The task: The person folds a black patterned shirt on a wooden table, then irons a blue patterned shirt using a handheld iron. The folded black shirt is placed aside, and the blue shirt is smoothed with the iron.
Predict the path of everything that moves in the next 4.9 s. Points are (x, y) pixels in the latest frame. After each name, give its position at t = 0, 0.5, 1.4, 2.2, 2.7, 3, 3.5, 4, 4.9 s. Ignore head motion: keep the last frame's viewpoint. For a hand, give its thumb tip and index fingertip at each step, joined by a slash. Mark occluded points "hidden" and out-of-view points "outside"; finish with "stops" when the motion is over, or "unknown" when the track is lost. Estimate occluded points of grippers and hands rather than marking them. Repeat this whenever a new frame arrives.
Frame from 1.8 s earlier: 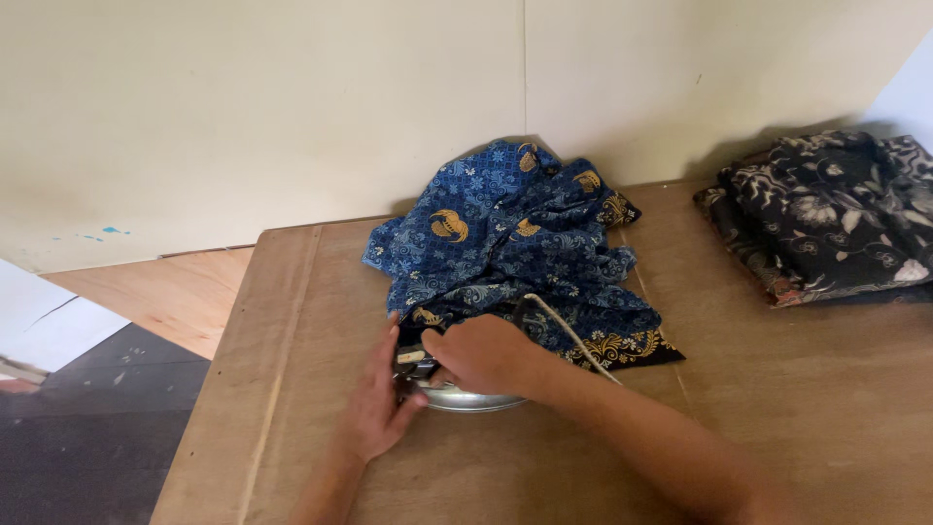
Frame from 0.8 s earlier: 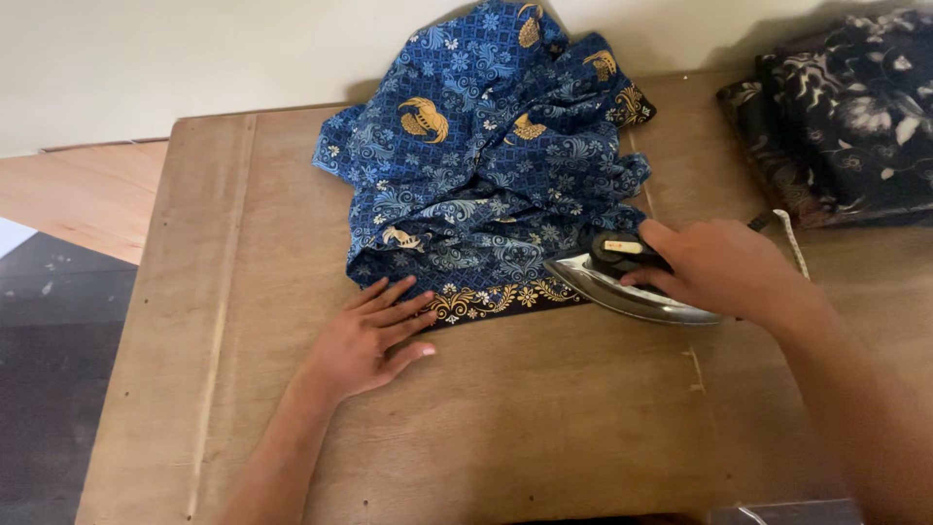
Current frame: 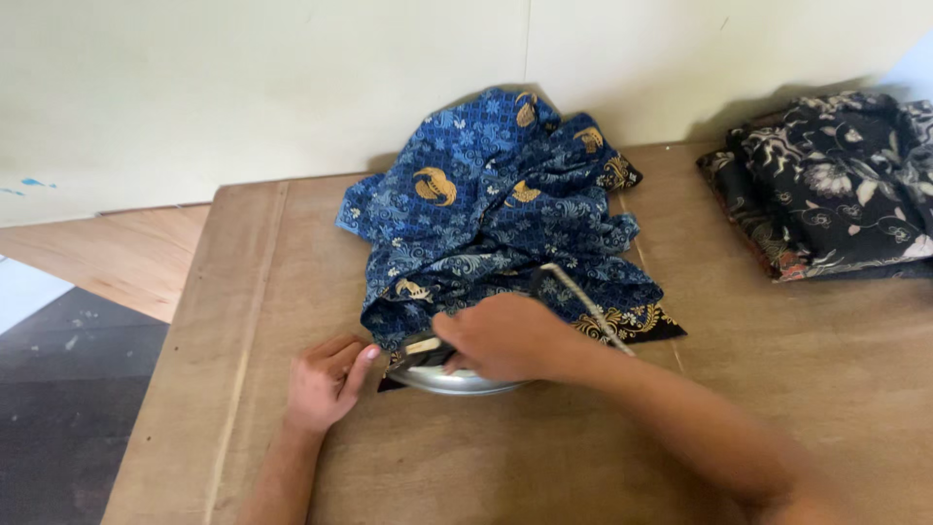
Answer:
silver clothes iron with black handle: (466, 357) (432, 357) (602, 337) (528, 348) (434, 365) (431, 365) (492, 356) (619, 342) (496, 369)
left hand: (374, 346)/(363, 360) (378, 377)/(380, 318) (418, 366)/(423, 323) (413, 370)/(411, 342) (362, 359)/(356, 356) (353, 356)/(369, 338) (396, 377)/(380, 344) (395, 376)/(380, 345) (387, 364)/(379, 348)
right hand: (446, 374)/(463, 337) (404, 373)/(417, 335) (575, 335)/(599, 303) (500, 359)/(524, 324) (403, 379)/(422, 341) (399, 377)/(418, 341) (460, 360)/(480, 327) (591, 334)/(623, 305) (471, 382)/(492, 347)

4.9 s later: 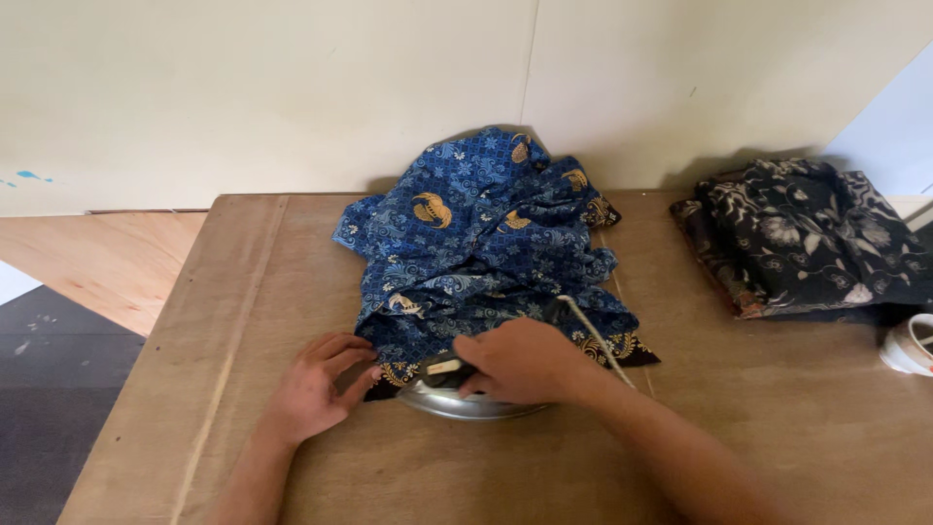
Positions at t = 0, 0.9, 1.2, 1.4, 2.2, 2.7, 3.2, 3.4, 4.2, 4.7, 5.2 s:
silver clothes iron with black handle: (485, 384) (438, 383) (474, 367) (513, 366) (588, 366) (512, 375) (412, 392) (406, 391) (482, 364) (570, 356) (597, 369)
left hand: (378, 373)/(372, 357) (358, 364)/(370, 347) (376, 365)/(373, 350) (382, 370)/(380, 350) (385, 367)/(381, 348) (383, 371)/(380, 352) (343, 364)/(358, 310) (346, 355)/(353, 312) (377, 367)/(365, 312) (396, 378)/(398, 348) (397, 380)/(399, 352)
right hand: (461, 394)/(483, 362) (407, 394)/(428, 358) (444, 369)/(465, 338) (481, 366)/(504, 337) (562, 355)/(592, 330) (485, 381)/(507, 348) (380, 406)/(399, 366) (377, 404)/(394, 364) (450, 365)/(469, 333) (546, 348)/(575, 325) (573, 362)/(604, 338)

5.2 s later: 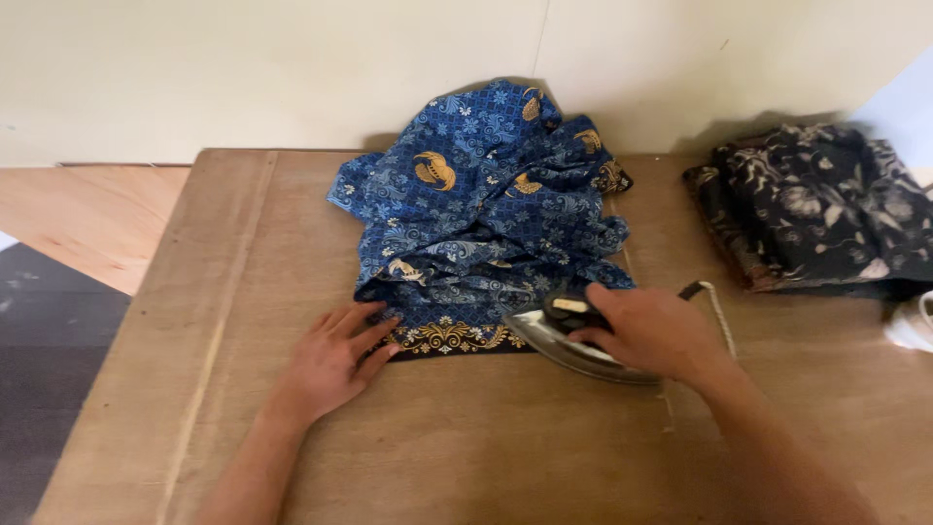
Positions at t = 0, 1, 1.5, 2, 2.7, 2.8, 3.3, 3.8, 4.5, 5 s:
silver clothes iron with black handle: (598, 341) (428, 338) (453, 337) (558, 330) (598, 340) (600, 337) (592, 340) (511, 347) (471, 346) (589, 342)
left hand: (392, 351)/(393, 322) (349, 321)/(338, 319) (352, 323)/(344, 316) (378, 323)/(367, 320) (470, 332)/(477, 307) (468, 337)/(477, 309) (469, 335)/(483, 293) (418, 288)/(427, 276) (384, 272)/(419, 281) (423, 285)/(430, 282)
right hand: (574, 334)/(606, 310) (394, 347)/(420, 314) (422, 344)/(452, 310) (530, 321)/(563, 296) (570, 323)/(603, 303) (572, 322)/(605, 301) (568, 333)/(593, 304) (485, 354)/(509, 321) (442, 351)/(464, 317) (564, 337)/(593, 308)

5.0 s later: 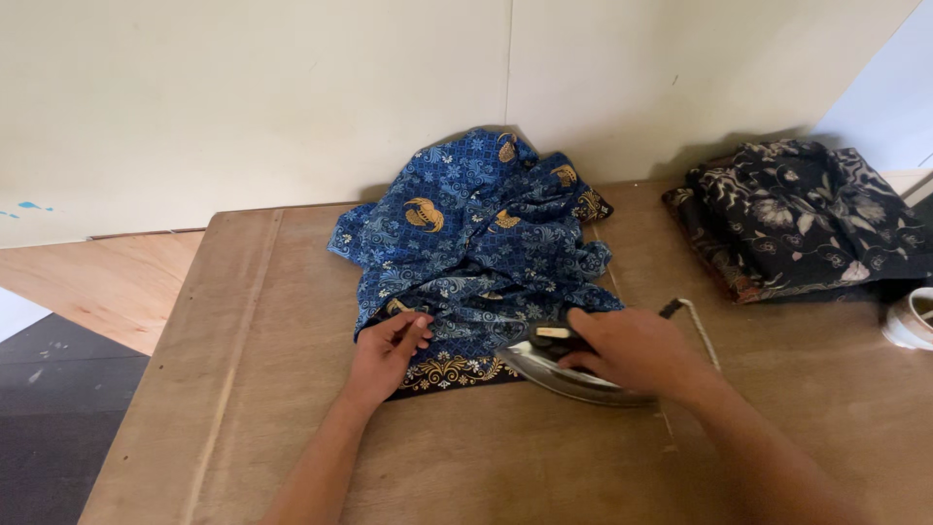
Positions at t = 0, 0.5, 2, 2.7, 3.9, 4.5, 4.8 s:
silver clothes iron with black handle: (586, 366) (595, 368) (550, 357) (590, 364) (448, 382) (554, 364) (607, 360)
left hand: (424, 323)/(431, 319) (383, 301)/(397, 300) (441, 338)/(428, 352) (421, 324)/(411, 338) (357, 317)/(379, 353) (402, 318)/(396, 344) (412, 323)/(396, 344)
right hand: (561, 363)/(588, 333) (573, 368)/(600, 335) (521, 354)/(551, 325) (566, 364)/(597, 333) (413, 389)/(433, 354) (527, 353)/(560, 328) (579, 342)/(612, 319)

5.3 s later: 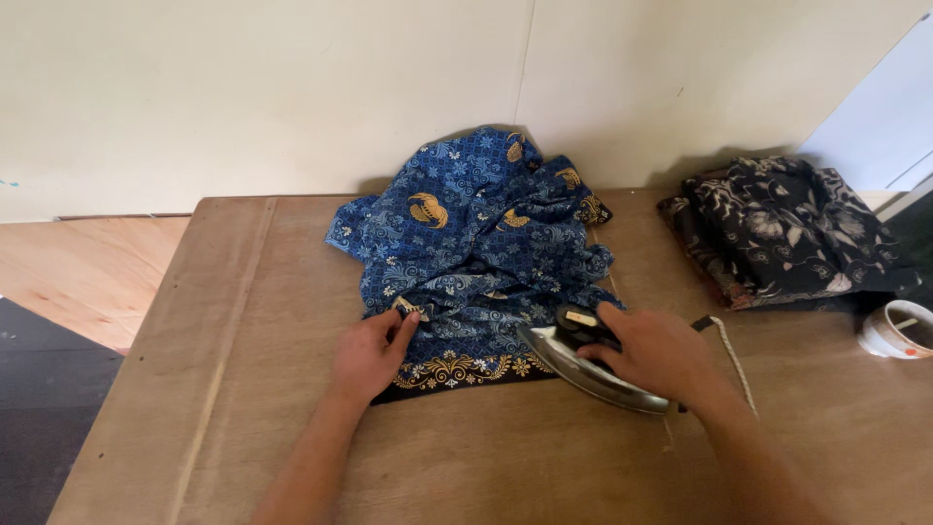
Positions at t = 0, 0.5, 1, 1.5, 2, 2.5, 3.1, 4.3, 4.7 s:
silver clothes iron with black handle: (606, 365) (491, 373) (436, 382) (482, 375) (574, 365) (598, 364) (474, 386) (561, 366) (621, 366)
left hand: (414, 316)/(397, 338) (393, 299)/(383, 332) (352, 299)/(361, 331) (405, 316)/(392, 338) (424, 326)/(406, 344) (425, 326)/(406, 344) (397, 308)/(385, 333) (429, 330)/(417, 337) (431, 330)/(417, 339)
right hand: (581, 350)/(612, 326) (464, 379)/(485, 347) (405, 392)/(424, 354) (455, 377)/(476, 344) (550, 360)/(573, 329) (577, 359)/(600, 329) (456, 397)/(476, 361) (539, 362)/(564, 335) (594, 355)/(626, 329)

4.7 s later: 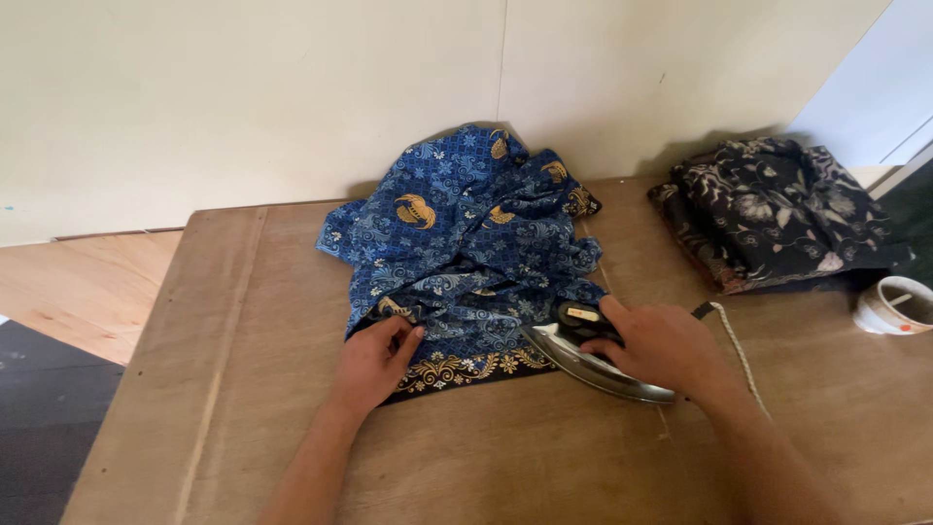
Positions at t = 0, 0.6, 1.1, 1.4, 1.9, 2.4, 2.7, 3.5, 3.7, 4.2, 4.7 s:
silver clothes iron with black handle: (612, 356) (561, 361) (433, 396) (424, 400) (478, 383) (586, 358) (601, 359) (449, 393) (425, 401) (433, 397) (501, 380)
left hand: (421, 331)/(408, 340) (421, 332)/(411, 339) (340, 314)/(360, 345) (359, 314)/(374, 343) (416, 325)/(411, 354) (427, 334)/(419, 351) (432, 335)/(418, 354) (362, 312)/(383, 347) (343, 308)/(373, 339) (369, 304)/(393, 339) (409, 321)/(400, 344)
right hand: (585, 347)/(616, 319) (538, 363)/(562, 333) (409, 414)/(426, 373) (402, 417)/(418, 375) (455, 394)/(472, 352) (561, 353)/(586, 320) (578, 352)/(605, 322) (430, 407)/(447, 369) (403, 421)/(416, 379) (410, 415)/(428, 375) (477, 387)/(500, 351)

